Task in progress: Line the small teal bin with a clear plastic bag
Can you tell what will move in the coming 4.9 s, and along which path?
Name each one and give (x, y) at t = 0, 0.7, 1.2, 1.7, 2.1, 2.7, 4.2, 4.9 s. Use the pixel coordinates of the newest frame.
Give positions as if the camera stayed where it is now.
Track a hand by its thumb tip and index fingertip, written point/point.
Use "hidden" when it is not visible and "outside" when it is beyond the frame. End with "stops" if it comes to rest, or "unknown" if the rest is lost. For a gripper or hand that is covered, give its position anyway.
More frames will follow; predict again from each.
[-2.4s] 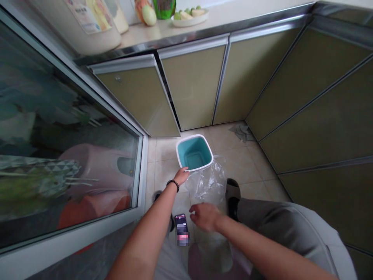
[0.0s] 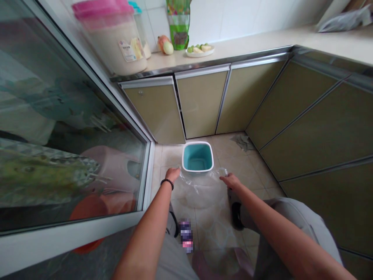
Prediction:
left hand: (180, 169)/(179, 171) (160, 150)/(176, 171) (165, 123)/(176, 139) (183, 162)/(180, 162) (184, 168)/(180, 170) (186, 173)/(182, 175) (178, 181)/(174, 184) (178, 176)/(177, 174)
right hand: (221, 176)/(225, 178) (264, 135)/(248, 159) (226, 119)/(220, 136) (209, 169)/(208, 167) (211, 171)/(206, 170) (207, 140)/(206, 140) (227, 171)/(229, 172) (213, 177)/(218, 177)

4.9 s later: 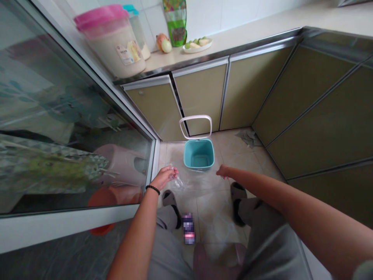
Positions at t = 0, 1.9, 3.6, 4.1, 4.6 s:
clear plastic bag: (195, 183) (197, 182) (195, 146) (193, 146) (196, 152)
left hand: (176, 173)/(175, 171) (159, 128)/(162, 123) (179, 143)/(180, 134) (181, 142)/(182, 137) (179, 145)/(175, 136)
right hand: (213, 174)/(218, 174) (246, 127)/(247, 124) unknown

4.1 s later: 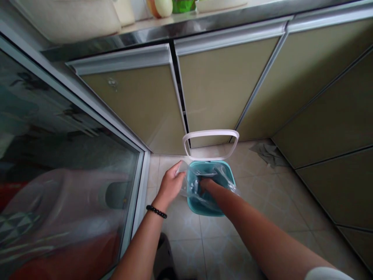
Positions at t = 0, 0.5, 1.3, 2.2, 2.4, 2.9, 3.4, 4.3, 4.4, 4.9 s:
left hand: (185, 171)/(184, 160) (181, 177)/(174, 159) (187, 209)/(189, 211) (183, 185)/(181, 178) (188, 180)/(188, 173) (188, 176)/(187, 168) (188, 171)/(186, 178) (188, 163)/(186, 163) (183, 163)/(181, 162) (189, 182)/(186, 175)

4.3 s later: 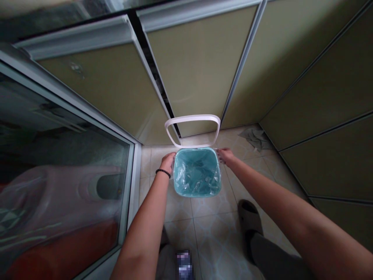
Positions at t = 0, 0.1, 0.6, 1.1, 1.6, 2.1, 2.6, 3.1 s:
small teal bin with white hinged rim: (197, 172) (197, 172) (196, 171) (202, 188) (199, 200) (199, 208) (199, 202) (202, 199)
clear plastic bag: (197, 173) (197, 172) (196, 170) (201, 185) (199, 198) (200, 204) (199, 196) (201, 195)
left hand: (176, 152)/(175, 153) (171, 153)/(169, 152) (177, 170)/(175, 164) (179, 194)/(179, 185) (177, 200)/(176, 195) (176, 200)/(174, 197) (175, 207)/(175, 205) (180, 213)/(176, 206)
right hand: (217, 150)/(219, 150) (220, 149)/(226, 146) (214, 169)/(219, 165) (224, 186)/(225, 185) (224, 202)/(226, 202) (221, 199)/(225, 199) (222, 207)/(224, 202) (227, 206)/(230, 201)

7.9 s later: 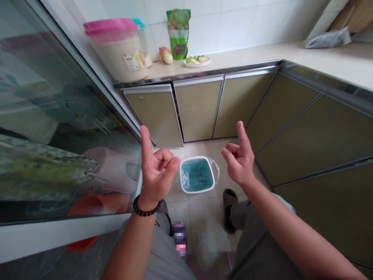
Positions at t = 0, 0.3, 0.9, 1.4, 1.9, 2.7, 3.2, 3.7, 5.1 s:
clear plastic bag: (196, 175) (196, 175) (196, 175) (196, 175) (196, 175) (196, 175) (197, 175) (197, 174) (194, 185)
left hand: (178, 155)/(150, 128) (176, 126)/(152, 104) (178, 174)/(180, 171) (178, 192)/(179, 185) (183, 188)/(182, 188) (177, 182)/(176, 183) (179, 179)/(180, 181) stops
right hand: (217, 150)/(229, 125) (206, 133)/(210, 109) (208, 191)/(203, 186) (209, 188)/(204, 189) (200, 149)/(197, 149) (204, 140)/(203, 135) (212, 151)/(214, 147) (208, 149)/(208, 148) (209, 177)/(210, 178)

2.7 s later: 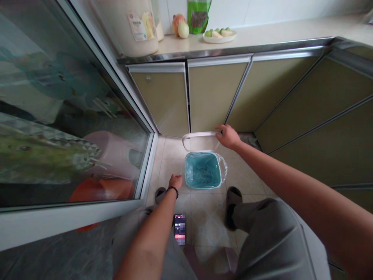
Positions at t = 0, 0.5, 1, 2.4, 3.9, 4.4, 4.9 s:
clear plastic bag: (203, 170) (203, 171) (203, 170) (205, 188) (200, 226) (200, 214) (199, 200)
left hand: (181, 175)/(180, 176) (183, 172)/(183, 174) (183, 173)/(182, 175) (186, 179)/(187, 181) unknown
right hand: (217, 134)/(215, 129) (223, 147)/(225, 143) (218, 144)/(218, 143) (223, 179)/(223, 179) (229, 217)/(232, 221) (234, 190)/(234, 190) (230, 182)/(230, 181)

